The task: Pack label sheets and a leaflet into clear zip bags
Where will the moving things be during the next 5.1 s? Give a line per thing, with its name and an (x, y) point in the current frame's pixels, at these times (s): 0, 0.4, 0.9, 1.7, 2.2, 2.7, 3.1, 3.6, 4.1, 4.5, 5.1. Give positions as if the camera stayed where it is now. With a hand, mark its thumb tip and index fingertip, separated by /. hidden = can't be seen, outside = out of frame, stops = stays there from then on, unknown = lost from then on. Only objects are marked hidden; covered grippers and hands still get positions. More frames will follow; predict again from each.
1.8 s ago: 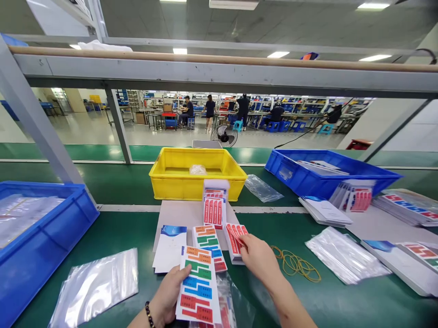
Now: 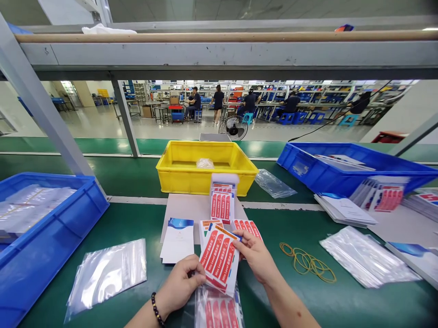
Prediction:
multicolour label sheet with leaflet behind it: (221, 258) (213, 271) hidden hidden hidden hidden hidden hidden hidden hidden hidden
red label sheet: (219, 260) (212, 271) (214, 305) (216, 307) (216, 310) (220, 316) (212, 326) stops
clear zip bag: (219, 308) (218, 308) (218, 301) (218, 302) (219, 306) (222, 310) (211, 321) stops
clear zip bag: hidden hidden hidden hidden hidden hidden (105, 286) (93, 314) (195, 322) (192, 312) (191, 304)
left hand: (209, 277)/(206, 283) (208, 271)/(205, 278) (209, 273)/(203, 271) (207, 268)/(198, 274) (210, 276)/(202, 281) (200, 265)/(203, 266) (137, 258)/(133, 275) (136, 280)/(129, 298) (198, 265)/(196, 284) (203, 277)/(195, 292) (188, 265)/(188, 272)
right hand: (231, 239)/(230, 235) (222, 249)/(218, 243) (220, 272)/(214, 273) (219, 272)/(226, 281) (213, 275)/(215, 284) (218, 277)/(216, 282) (218, 259)/(219, 266) (202, 279)/(202, 288) (202, 284)/(190, 265) (203, 276)/(207, 294) (204, 278)/(198, 285)

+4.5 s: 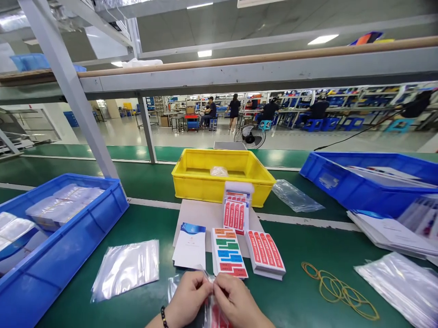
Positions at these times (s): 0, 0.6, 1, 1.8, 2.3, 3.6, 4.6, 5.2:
clear zip bag: (202, 301) (201, 292) (205, 297) (214, 297) stops
white and blue leaflet: (190, 245) (190, 245) (190, 245) (204, 269) (209, 285) hidden hidden hidden
multicolour label sheet: (229, 252) (229, 252) (229, 252) (229, 252) (228, 250) (213, 287) (211, 291) (218, 298)
red label sheet: (265, 251) (265, 251) (265, 251) (265, 251) (265, 251) (260, 242) (210, 283) (214, 298)
left hand: (214, 282)/(206, 296) (199, 268)/(199, 275) (198, 289)/(199, 296) (198, 266)/(207, 266) (206, 291)/(217, 283) (212, 267)/(215, 274) (211, 275)/(217, 275) (217, 292)/(224, 293)
right hand: (214, 282)/(218, 300) (215, 283)/(209, 290) (217, 279)/(219, 290) (220, 248)/(216, 248) (234, 231)/(234, 233) (257, 248)/(262, 256) (216, 280)/(210, 268) (223, 272)/(220, 267)

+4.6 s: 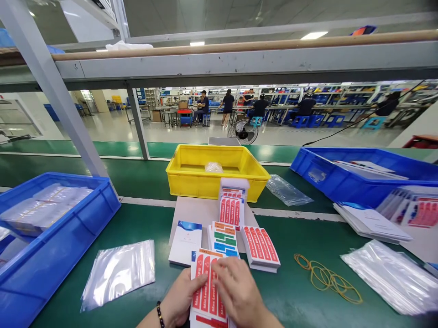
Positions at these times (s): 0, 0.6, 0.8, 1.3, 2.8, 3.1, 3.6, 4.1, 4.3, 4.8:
multicolour label sheet: (209, 292) (216, 298) (226, 261) (226, 270) hidden hidden hidden hidden hidden hidden
red label sheet: (209, 285) (214, 301) (223, 262) (223, 272) (220, 318) (220, 321) outside (222, 323) (221, 324) (221, 320)
left hand: (210, 276)/(216, 275) (216, 294)/(223, 293) (213, 296)/(213, 297) (214, 295)/(214, 299) (211, 277)/(202, 285) (214, 282)/(206, 288) (216, 295)/(215, 298) (154, 264)/(151, 279) (132, 274)/(126, 285) (130, 273)/(128, 283)
right hand: (215, 282)/(208, 268) (222, 272)/(218, 266) (238, 248)/(237, 247) (234, 250)/(232, 248) (226, 285)/(229, 292) (224, 284)/(226, 292) (221, 293)/(223, 302) (223, 320)/(216, 308) (222, 322)/(214, 306) (210, 300)/(213, 306)

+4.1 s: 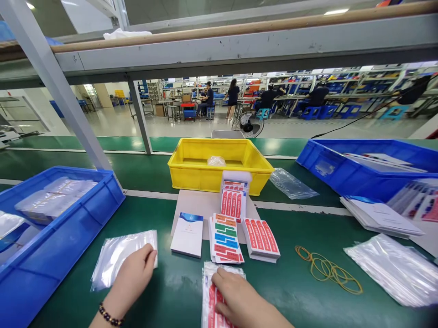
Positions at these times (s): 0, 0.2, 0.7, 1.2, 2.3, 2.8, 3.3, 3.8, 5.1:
clear zip bag: (125, 258) (125, 255) (124, 257) (204, 281) (189, 281) (200, 287) (235, 290) stops
white and blue leaflet: (188, 233) (188, 233) (188, 233) (188, 233) (188, 233) (188, 233) (190, 231) (205, 266) (209, 285)
left hand: (156, 252)/(154, 265) (136, 261)/(130, 270) (134, 260)/(133, 268) (209, 273)/(204, 283) (198, 256)/(198, 265) (199, 282)/(201, 292) (193, 253)/(208, 275) (199, 258)/(208, 262) (206, 260)/(216, 272)
right hand: (222, 304)/(215, 292) (220, 305)/(213, 291) (209, 285)/(212, 290) (213, 272)/(202, 260) (212, 271)/(206, 275) (212, 258)/(213, 270) (202, 244)/(198, 248) (230, 223)/(231, 221) (238, 217)/(240, 226)

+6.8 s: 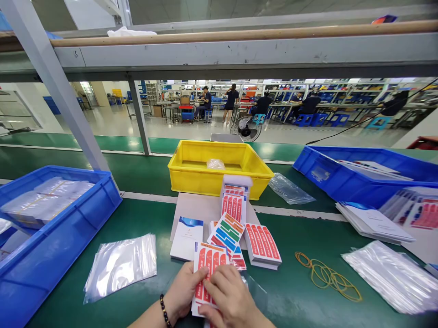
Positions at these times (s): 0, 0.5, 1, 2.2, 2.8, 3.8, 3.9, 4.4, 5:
clear zip bag: (253, 293) (227, 304) (228, 314) (223, 307) (230, 308) (263, 326) stops
multicolour label sheet: (209, 282) (232, 243) (227, 270) hidden hidden hidden hidden hidden hidden
red label sheet: (211, 275) (229, 245) (224, 272) (218, 317) (224, 315) (227, 309) stops
clear zip bag: hidden hidden hidden hidden hidden (203, 264) (205, 264) (201, 272) (210, 273)
left hand: (211, 267)/(218, 269) (215, 288)/(214, 291) (217, 285)/(215, 292) (213, 282)/(209, 285) (189, 263)/(192, 267) (211, 283)/(204, 297) (218, 273)/(210, 289) (220, 264)/(209, 278) (220, 270)/(204, 281)
right hand: (208, 293)/(205, 282) (246, 240)/(248, 239) (234, 249)/(234, 245) (222, 283)/(224, 289) (229, 275)/(229, 280) (213, 274)/(203, 265) (218, 273)/(206, 258) (215, 274)/(212, 277) (222, 262)/(218, 270)

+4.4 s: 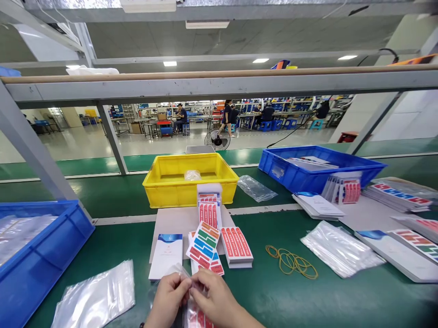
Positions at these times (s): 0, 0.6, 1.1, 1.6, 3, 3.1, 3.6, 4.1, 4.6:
multicolour label sheet: (204, 244) (204, 244) (204, 244) (204, 244) (206, 244) (207, 246) (208, 229) (195, 291) (195, 290)
clear zip bag: (179, 290) (188, 288) (187, 298) (183, 306) (123, 291) stops
white and blue leaflet: (166, 255) (166, 255) (166, 255) (166, 255) (185, 284) (187, 283) (191, 290) hidden hidden
left hand: (194, 276)/(187, 294) (195, 282)/(181, 299) (181, 280)/(186, 277) (172, 281)/(163, 296) (181, 277)/(189, 272) (182, 282)/(191, 274) (186, 281)/(195, 287) (190, 274)/(197, 285) (190, 275)/(197, 283)
right hand: (192, 288)/(190, 292) (198, 273)/(196, 283) (197, 281)/(190, 285) (208, 293)/(195, 278) (203, 248)/(198, 243) (210, 238)/(207, 229) (219, 216)/(216, 222) (215, 246)/(216, 252) (230, 245)/(233, 249)

